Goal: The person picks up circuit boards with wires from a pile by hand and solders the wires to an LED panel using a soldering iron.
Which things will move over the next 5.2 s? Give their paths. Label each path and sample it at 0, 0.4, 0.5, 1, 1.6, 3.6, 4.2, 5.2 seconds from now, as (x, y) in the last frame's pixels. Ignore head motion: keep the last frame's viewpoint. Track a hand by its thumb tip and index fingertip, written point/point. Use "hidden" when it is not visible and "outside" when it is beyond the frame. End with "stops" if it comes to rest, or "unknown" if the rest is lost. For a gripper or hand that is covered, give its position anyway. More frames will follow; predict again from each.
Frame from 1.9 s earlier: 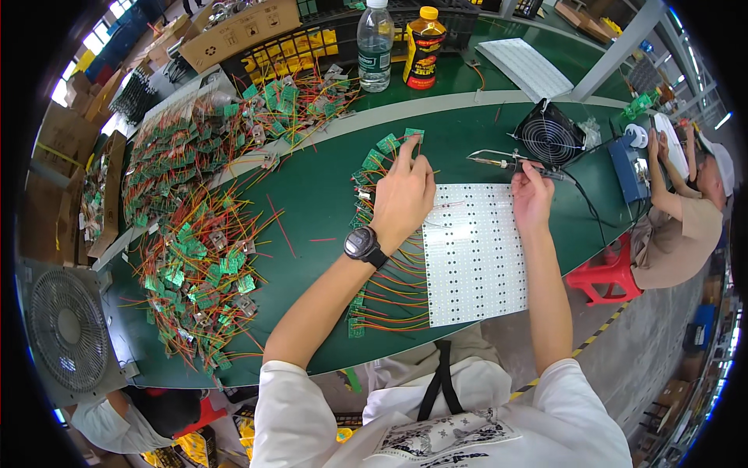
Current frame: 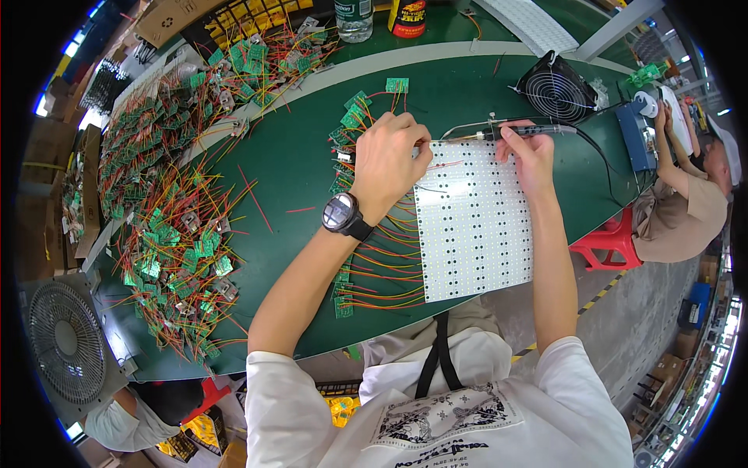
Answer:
soldering iron: (520, 131) (521, 130) (521, 129) (523, 128) (522, 128) (517, 132) (535, 131) (523, 122)
left hand: (422, 145)/(422, 143) (422, 144)/(422, 143) (422, 143)/(423, 141) (454, 177)/(434, 169) (435, 151)/(429, 146) (415, 152)/(412, 147) (407, 126)/(408, 115) (360, 96)/(336, 82)
right hand: (505, 131)/(501, 126) (508, 128)/(503, 125) (508, 127)/(504, 124) (511, 126)/(507, 122) (510, 126)/(506, 122) (504, 131)/(501, 127) (517, 122)/(516, 121) (515, 115)/(514, 117)

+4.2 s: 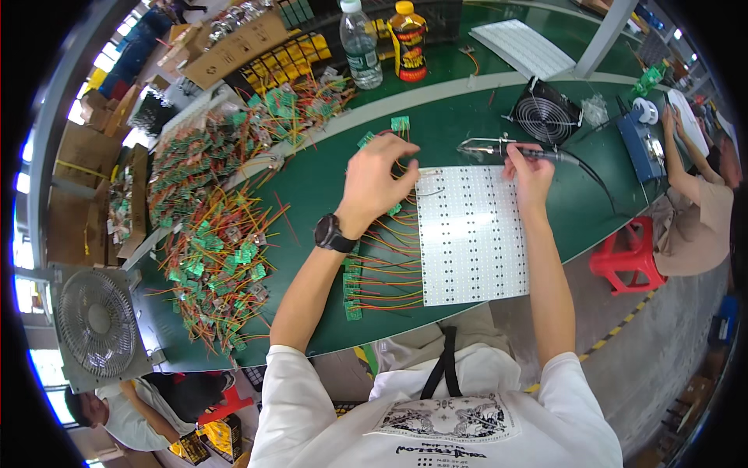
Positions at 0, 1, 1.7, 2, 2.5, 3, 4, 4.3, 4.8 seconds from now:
green circuit board with wires: hidden hidden hidden (284, 173) (291, 185) (297, 282) hidden hidden hidden
left hand: (406, 160)/(407, 150) (373, 136)/(352, 124) (279, 159)/(262, 159) (271, 173)/(267, 173) (303, 186)/(285, 191) (286, 274)/(296, 270) (430, 171)/(432, 167) (436, 181)/(434, 179) (426, 181)/(423, 179)

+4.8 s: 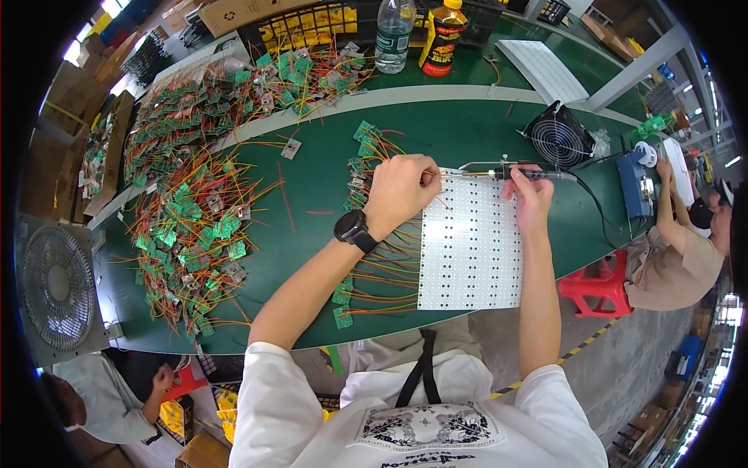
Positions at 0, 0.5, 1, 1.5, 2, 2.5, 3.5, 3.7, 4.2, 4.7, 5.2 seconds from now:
left hand: (436, 179)/(433, 177) (433, 178)/(431, 178) (433, 179)/(430, 176) (432, 180)/(430, 178) (432, 179)/(431, 176) (454, 190)/(450, 185) (436, 182)/(436, 178) stops

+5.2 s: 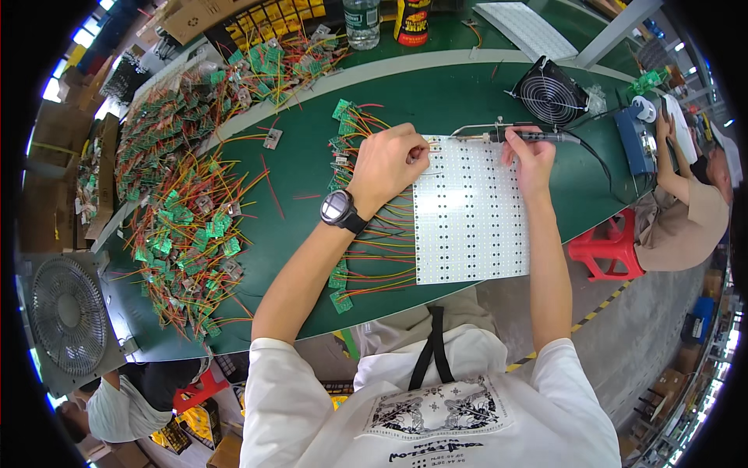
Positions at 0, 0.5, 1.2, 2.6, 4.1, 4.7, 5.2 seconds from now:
green circuit board with wires: hidden hidden hidden (205, 233) (359, 175) (430, 167) hidden
left hand: (423, 153)/(420, 150) (423, 155)/(420, 153) (423, 154)/(419, 152) (214, 226)/(201, 229) (366, 154)/(364, 137) (444, 129)/(447, 120) (442, 161)/(438, 158)

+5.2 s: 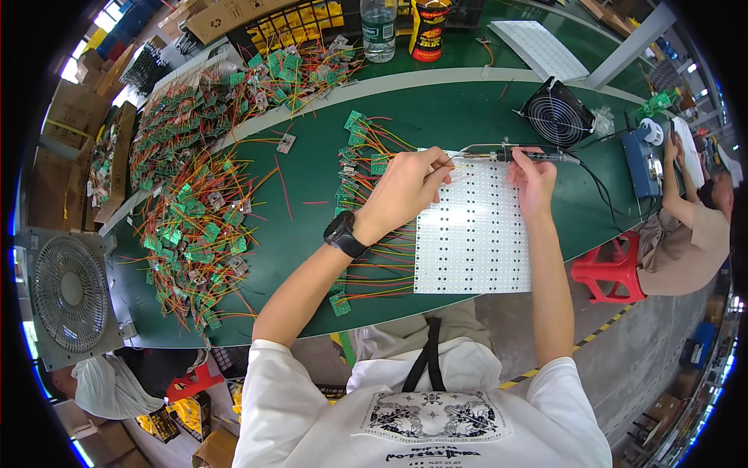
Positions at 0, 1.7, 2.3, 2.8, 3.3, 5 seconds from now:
left hand: (448, 176)/(445, 172) (427, 174)/(428, 169) (429, 173)/(429, 168) (445, 178)/(441, 171) (446, 180)/(444, 173) (435, 175)/(431, 170)

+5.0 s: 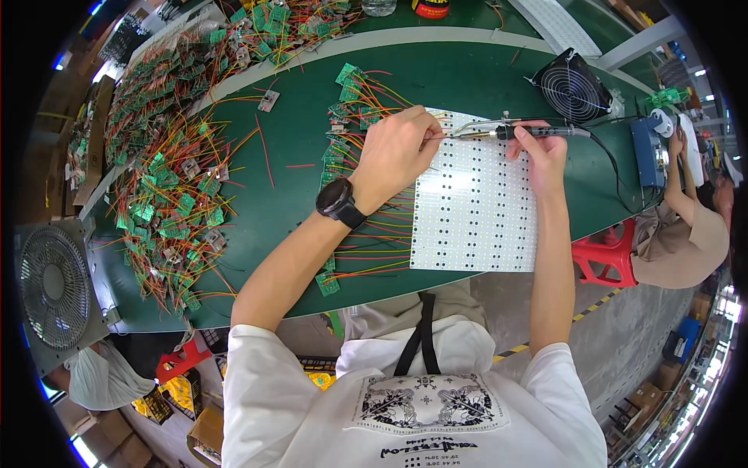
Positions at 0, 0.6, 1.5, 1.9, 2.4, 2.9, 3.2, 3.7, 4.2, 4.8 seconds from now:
left hand: (437, 139)/(432, 133) (438, 138)/(433, 133) (406, 169)/(402, 155) (437, 139)/(440, 133) (441, 138)/(438, 133) (440, 136)/(438, 132) (439, 137)/(439, 133) (439, 142)/(440, 119) (222, 172)/(215, 159) (205, 178)/(202, 168)

